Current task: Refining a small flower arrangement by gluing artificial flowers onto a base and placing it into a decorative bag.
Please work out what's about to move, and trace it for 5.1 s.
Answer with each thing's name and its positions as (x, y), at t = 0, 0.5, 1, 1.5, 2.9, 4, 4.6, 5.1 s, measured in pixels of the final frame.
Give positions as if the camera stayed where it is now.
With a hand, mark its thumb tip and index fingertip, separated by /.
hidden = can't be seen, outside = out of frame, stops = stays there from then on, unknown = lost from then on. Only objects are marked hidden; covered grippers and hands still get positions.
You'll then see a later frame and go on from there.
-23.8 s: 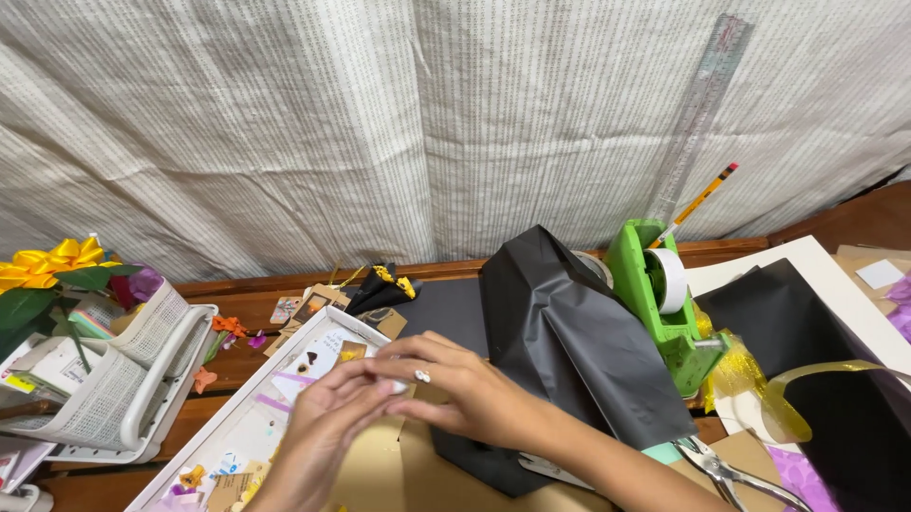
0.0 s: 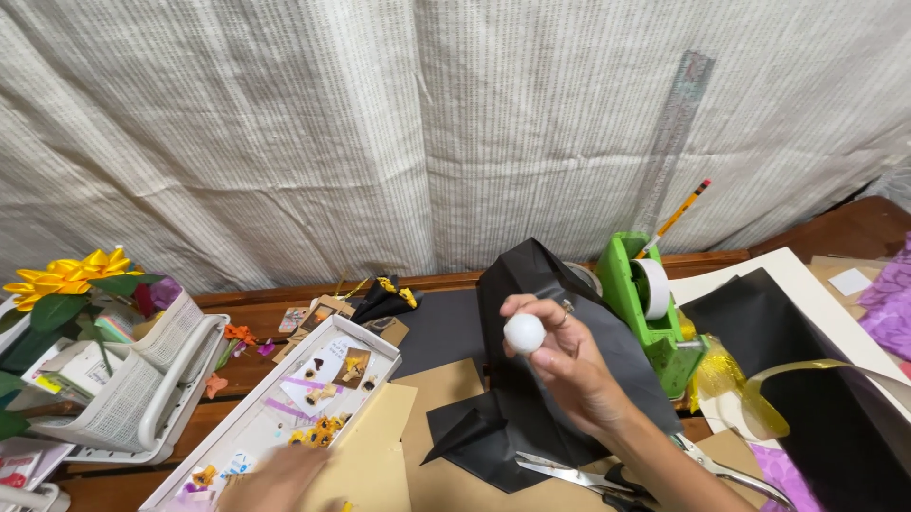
white foam ball: (524, 333) (564, 362) (565, 392) (547, 436) (527, 400) (503, 415) (497, 421) (493, 421)
black paper cone: (467, 431) (478, 431) (465, 408) (481, 427) (502, 385) (494, 400) stops
left hand: (383, 491)/(372, 444) (472, 448)/(465, 430) (514, 423)/(499, 406) (539, 474)/(533, 419) (495, 424)/(493, 386) (496, 423)/(495, 412) (492, 418)/(491, 418) (486, 418)/(490, 417)
right hand: (536, 355)/(522, 320) (573, 385)/(561, 349) (582, 413)/(553, 379) (560, 460)/(545, 417) (538, 414)/(527, 385) (505, 432)/(502, 397) (504, 438)/(492, 402) (499, 434)/(491, 403)

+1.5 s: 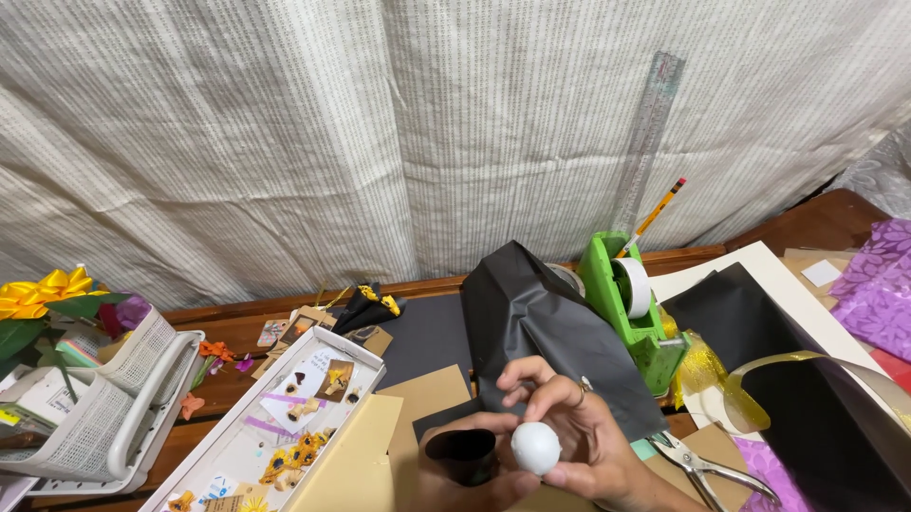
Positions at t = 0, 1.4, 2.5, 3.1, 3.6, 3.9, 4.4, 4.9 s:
white foam ball: (535, 447) (514, 410) (489, 427) (483, 433) (480, 433) (477, 435) (470, 438) (468, 437)
black paper cone: (461, 455) (485, 401) (477, 419) (478, 423) (473, 422) stops
left hand: (528, 484)/(521, 427) (483, 432)/(480, 394) (484, 431)/(482, 420) (480, 426)/(479, 427) (474, 427)/(477, 426) (472, 430)/(478, 426) (474, 413)/(473, 429) (477, 417)/(471, 429)
right hand: (549, 471)/(532, 426) (525, 423)/(513, 394) (492, 444)/(488, 408) (491, 450)/(478, 414) (486, 447)/(477, 415) (482, 446)/(485, 425) (481, 449)/(479, 426) (516, 443)/(478, 434)

